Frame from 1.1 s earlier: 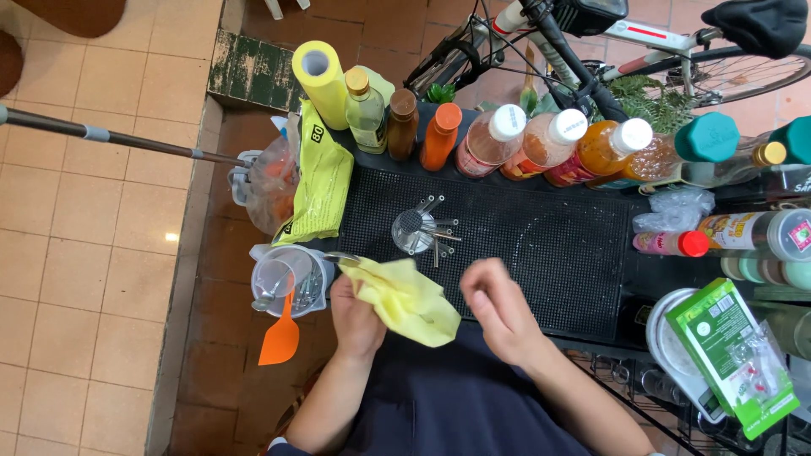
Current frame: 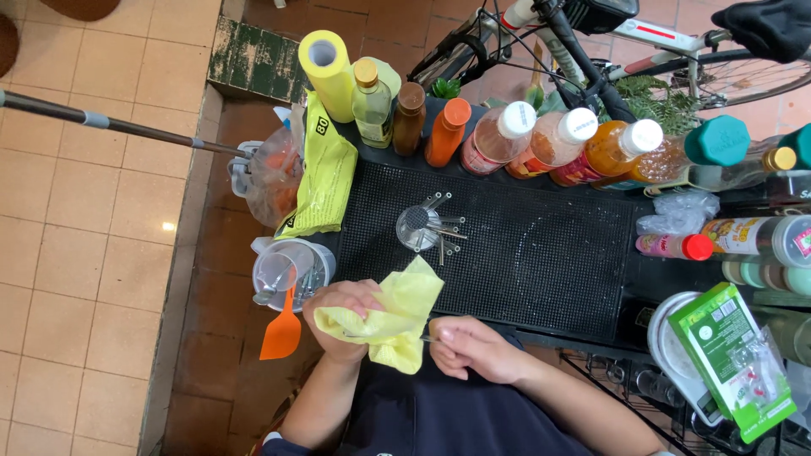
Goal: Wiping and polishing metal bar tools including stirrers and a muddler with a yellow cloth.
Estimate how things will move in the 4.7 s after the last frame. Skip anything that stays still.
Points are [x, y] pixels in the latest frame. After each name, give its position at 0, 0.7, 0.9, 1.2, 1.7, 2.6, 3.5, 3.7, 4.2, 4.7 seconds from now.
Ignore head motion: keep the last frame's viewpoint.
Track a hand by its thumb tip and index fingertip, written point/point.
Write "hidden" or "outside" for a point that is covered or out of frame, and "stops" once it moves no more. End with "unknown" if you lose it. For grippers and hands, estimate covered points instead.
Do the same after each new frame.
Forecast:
yellow cloth: [390, 317] [396, 305] [400, 315] [411, 281] [413, 277] [437, 299] [486, 327] [489, 336] [488, 329] [463, 308]
metal spoon: [412, 337] [403, 313] [411, 319] [425, 299] [434, 293] [463, 292] [485, 307] [481, 309] [483, 299] [480, 295]
left hand: [381, 318]/[366, 312] [374, 315]/[388, 287] [387, 329]/[377, 308] [391, 301]/[395, 276] [355, 283]/[395, 269] [410, 292]/[414, 281] [458, 326]/[463, 321] [466, 334]/[464, 328] [467, 326]/[464, 318] [429, 311]/[439, 294]
right hand: [442, 330]/[453, 357] [448, 323]/[442, 330] [453, 319]/[440, 341] [449, 316]/[434, 316] [456, 328]/[444, 301] [479, 297]/[474, 289] [497, 294]/[491, 294] [477, 297]/[475, 293] [489, 284]/[481, 284] [513, 285]/[503, 286]

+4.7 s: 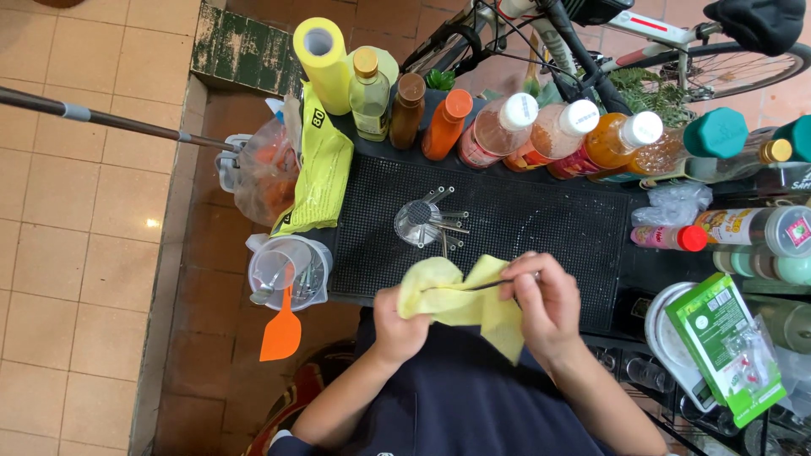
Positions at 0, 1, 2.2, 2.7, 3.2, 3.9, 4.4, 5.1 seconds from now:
yellow cloth: [464, 300] [368, 334] [458, 283] [461, 318] [450, 309] [392, 281] [395, 264] [394, 271]
metal spoon: [482, 286] [412, 335] [428, 286] [466, 281] [516, 260] [400, 217] hidden hidden
clear cup with metal stirrers and muddler: [419, 222] [419, 222] [419, 222] [419, 222] [419, 222] [419, 222] [411, 216] [375, 162]
left hand: [429, 303]/[439, 286] [341, 340]/[310, 279] [439, 309]/[460, 299] [453, 324]/[455, 321] [443, 322]/[434, 319] [392, 286]/[384, 291] [392, 270]/[381, 279] [389, 277]/[385, 275]
right hand: [516, 276]/[505, 277] [438, 338]/[419, 332] [450, 319]/[447, 329] [511, 308]/[504, 283] [553, 248]/[539, 235] [413, 248]/[396, 231] [401, 253]/[435, 201] [354, 184]/[373, 156]

